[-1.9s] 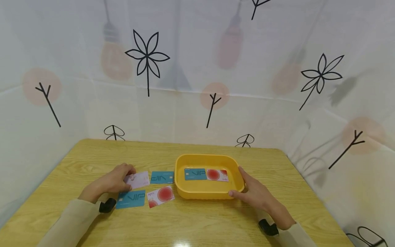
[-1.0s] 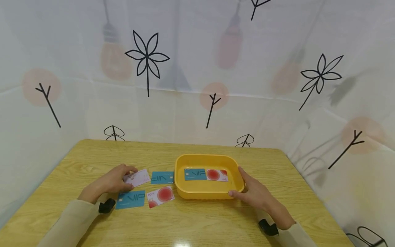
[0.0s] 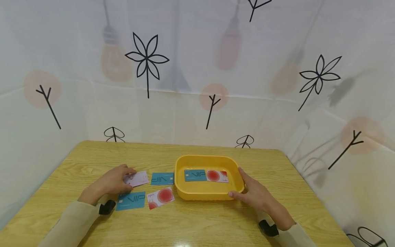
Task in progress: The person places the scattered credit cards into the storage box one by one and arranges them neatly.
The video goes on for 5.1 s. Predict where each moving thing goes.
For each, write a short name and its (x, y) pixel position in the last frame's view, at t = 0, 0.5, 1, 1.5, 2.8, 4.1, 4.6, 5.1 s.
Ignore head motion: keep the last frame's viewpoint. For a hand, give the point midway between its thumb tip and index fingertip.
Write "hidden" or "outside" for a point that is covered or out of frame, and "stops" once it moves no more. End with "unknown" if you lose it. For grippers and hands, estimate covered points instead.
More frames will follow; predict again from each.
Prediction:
pale lilac card: (136, 179) (135, 179) (134, 178) (134, 179) (137, 176) (180, 166) (196, 175) (206, 179)
left hand: (139, 182) (138, 182) (138, 181) (134, 177) (137, 172) (182, 162) (198, 169) (209, 173)

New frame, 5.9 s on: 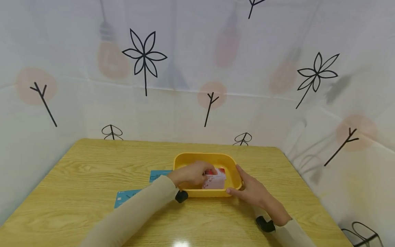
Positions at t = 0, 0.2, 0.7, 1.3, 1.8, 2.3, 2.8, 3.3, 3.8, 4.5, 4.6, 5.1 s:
left hand: (217, 178) (219, 180) (221, 182) (222, 181) (222, 180) (216, 178) (201, 180) (186, 178) (170, 176) (165, 177) stops

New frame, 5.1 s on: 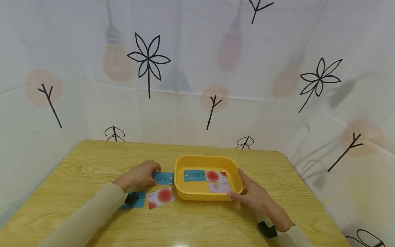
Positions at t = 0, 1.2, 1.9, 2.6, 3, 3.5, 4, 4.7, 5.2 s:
teal VIP card: (162, 178) (162, 176) (162, 176) (160, 175) (158, 176) (156, 173) (158, 164) (175, 164) (186, 168)
left hand: (164, 178) (163, 177) (164, 177) (159, 172) (157, 173) (154, 170) (156, 162) (173, 162) (185, 165)

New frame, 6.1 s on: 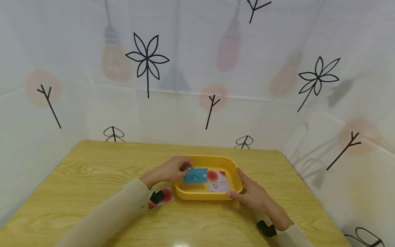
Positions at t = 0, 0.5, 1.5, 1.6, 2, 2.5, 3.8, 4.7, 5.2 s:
teal VIP card: (195, 176) (197, 180) (197, 184) (196, 183) (196, 186) stops
left hand: (195, 172) (197, 176) (198, 180) (197, 180) (197, 181) (197, 181) (190, 178) (161, 190) (150, 200)

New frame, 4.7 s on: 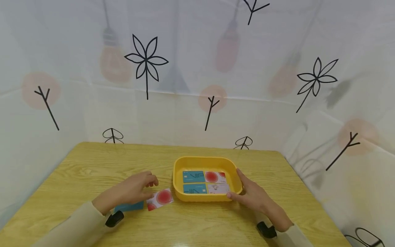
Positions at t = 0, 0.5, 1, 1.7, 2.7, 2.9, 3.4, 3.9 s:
teal VIP card: (130, 206) (130, 206) (131, 202) (131, 202) (133, 200) (133, 199) stops
left hand: (160, 192) (150, 202) (144, 204) (137, 205) (143, 201) (144, 200) (143, 201) (142, 198)

